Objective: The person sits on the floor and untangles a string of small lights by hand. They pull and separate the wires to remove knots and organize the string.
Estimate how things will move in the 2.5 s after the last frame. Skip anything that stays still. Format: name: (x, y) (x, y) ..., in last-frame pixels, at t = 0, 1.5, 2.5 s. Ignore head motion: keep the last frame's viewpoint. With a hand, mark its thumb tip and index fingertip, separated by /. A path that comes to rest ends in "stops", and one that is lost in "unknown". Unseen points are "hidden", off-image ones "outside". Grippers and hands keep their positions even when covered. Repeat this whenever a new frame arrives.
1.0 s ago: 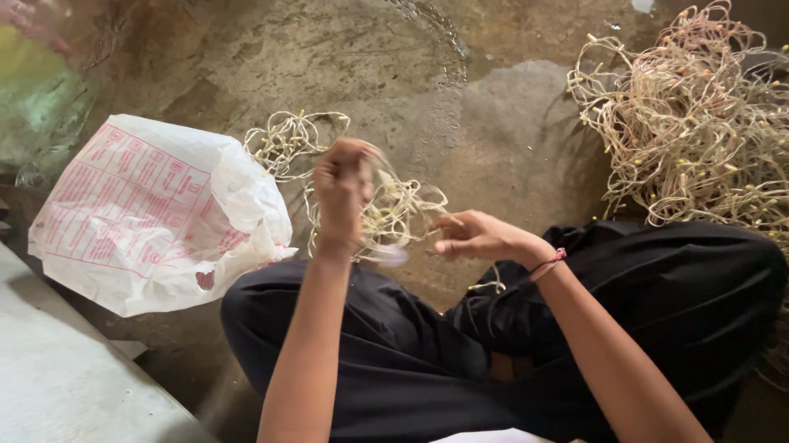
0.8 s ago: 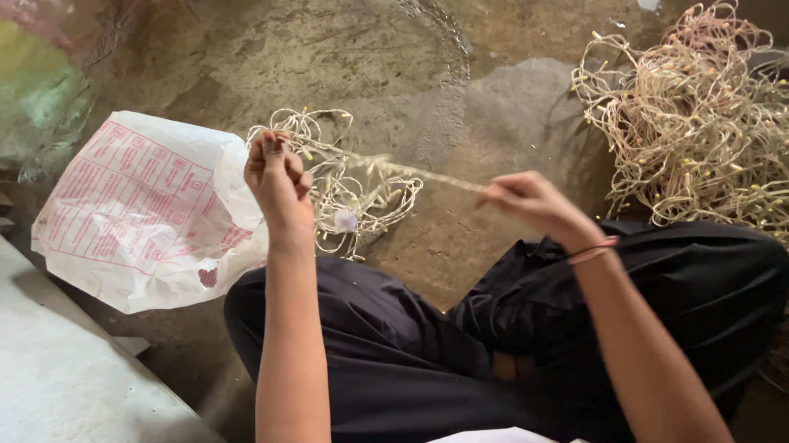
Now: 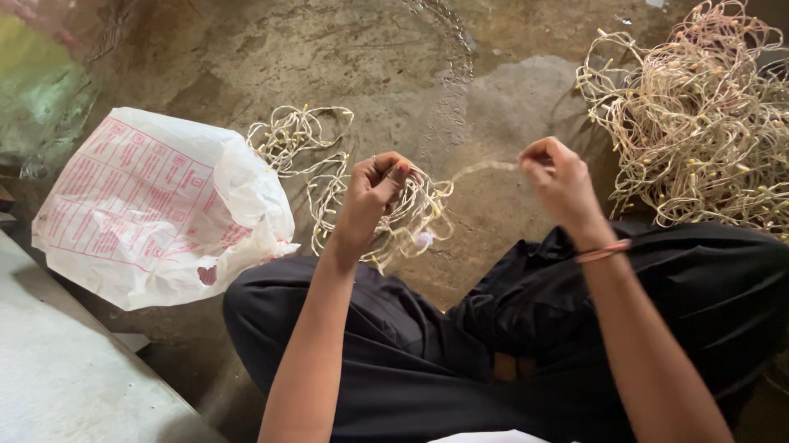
tangled white string of small lights: (388, 207) (337, 189) (366, 189)
left hand: (408, 163)/(414, 182) (193, 177)/(203, 180) (468, 200)/(450, 155)
right hand: (527, 153)/(527, 157) (568, 183)/(560, 171) (491, 141)/(482, 165)

